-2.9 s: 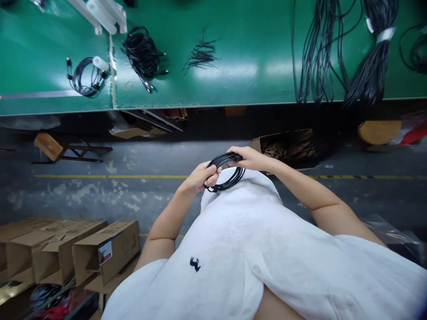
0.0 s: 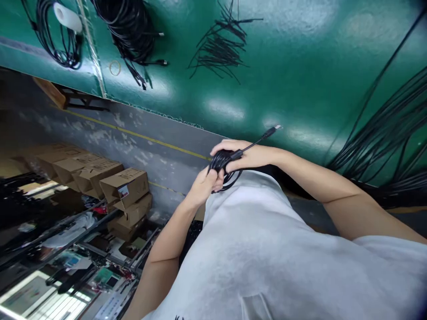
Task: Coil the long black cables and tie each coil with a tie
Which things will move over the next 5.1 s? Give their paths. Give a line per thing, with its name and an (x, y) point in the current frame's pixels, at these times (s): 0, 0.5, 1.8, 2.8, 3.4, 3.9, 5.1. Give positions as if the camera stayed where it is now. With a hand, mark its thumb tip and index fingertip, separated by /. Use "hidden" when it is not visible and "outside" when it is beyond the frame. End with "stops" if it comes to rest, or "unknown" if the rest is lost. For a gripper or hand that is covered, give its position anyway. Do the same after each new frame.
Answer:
black USB cable: (225, 168) (219, 165) (202, 176) (208, 191) (208, 194) (206, 207) (205, 151)
left hand: (215, 168)/(221, 178) (204, 172)/(212, 175) (191, 199)/(195, 174) (193, 213)/(190, 196) (200, 196)/(206, 182) (196, 176)/(198, 168) (201, 161)/(199, 147)
right hand: (224, 167)/(213, 157) (236, 92)/(236, 91) (198, 193)/(198, 192) (198, 237)/(190, 228) (204, 211)/(196, 196) (197, 207)/(210, 192) (209, 157)/(211, 150)

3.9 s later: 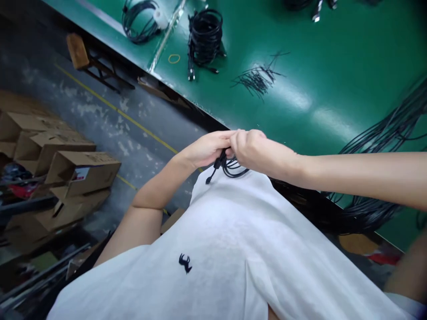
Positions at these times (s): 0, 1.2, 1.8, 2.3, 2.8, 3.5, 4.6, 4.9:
black USB cable: (231, 164) (243, 123) (238, 148) (248, 115) (243, 130) (254, 128) (230, 114) (233, 120)
left hand: (233, 134)/(236, 129) (239, 126)/(241, 116) (244, 129)/(246, 127) (245, 134)/(244, 122) unknown
right hand: (240, 144)/(240, 150) (246, 126)/(243, 126) (246, 135)/(248, 136) (250, 131)/(249, 132) (245, 118)/(245, 123) (286, 145)/(284, 130) (261, 146)/(258, 143) (258, 145)/(258, 141)

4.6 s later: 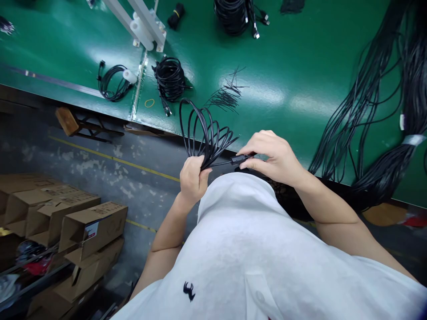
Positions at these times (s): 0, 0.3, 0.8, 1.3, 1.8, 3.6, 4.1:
black USB cable: (207, 140) (211, 143) (211, 128) (214, 115) (208, 146) (169, 73) (169, 73)
left hand: (208, 170)/(207, 159) (208, 170)/(208, 159) (182, 134)/(192, 135) (184, 132)/(193, 129) (200, 124)/(209, 119) unknown
right hand: (238, 165)/(238, 159) (236, 164)/(237, 157) (244, 158)/(239, 155) (226, 170)/(226, 171) (231, 151)/(233, 153) (278, 180)/(280, 182) (289, 174)/(288, 174)

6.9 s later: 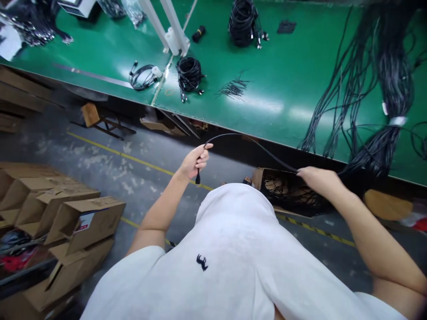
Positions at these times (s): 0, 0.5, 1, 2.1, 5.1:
black USB cable: (244, 136) (251, 178) (219, 156) (254, 170) (198, 118)
left hand: (207, 148)/(213, 149) (244, 173)/(246, 177) (209, 142)/(217, 143) (250, 166)/(249, 174) (188, 118)/(190, 129)

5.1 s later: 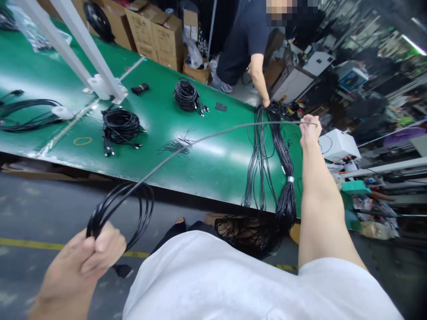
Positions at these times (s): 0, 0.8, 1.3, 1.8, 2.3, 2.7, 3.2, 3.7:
black USB cable: (122, 213) (201, 189) (214, 206) (196, 220) (178, 200) (188, 209) (168, 209) (195, 208)
left hand: (95, 236)/(99, 252) (205, 193)/(199, 197) (208, 211)/(204, 216) (182, 222)/(184, 229) (181, 189)/(181, 181) (179, 211)/(191, 201) (163, 200)/(170, 196) (208, 219)/(207, 224)
right hand: (323, 113)/(304, 119) (245, 220)/(239, 222) (242, 162)/(238, 167) (238, 175)/(236, 177) (231, 238)/(225, 241) (240, 188)/(237, 194) (244, 201)/(237, 198) (218, 215)/(212, 218)

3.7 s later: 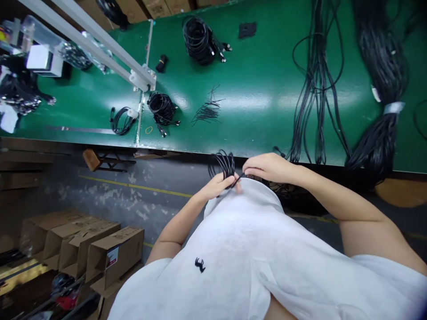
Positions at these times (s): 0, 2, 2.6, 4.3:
black USB cable: (223, 167) (230, 154) (233, 159) (212, 163)
left hand: (235, 175)/(238, 180) (234, 167)/(237, 170) (231, 170)/(234, 179) (204, 164)/(209, 173)
right hand: (245, 172)/(242, 175) (234, 151)/(237, 156) (233, 152)/(236, 153) (213, 155)/(212, 151)

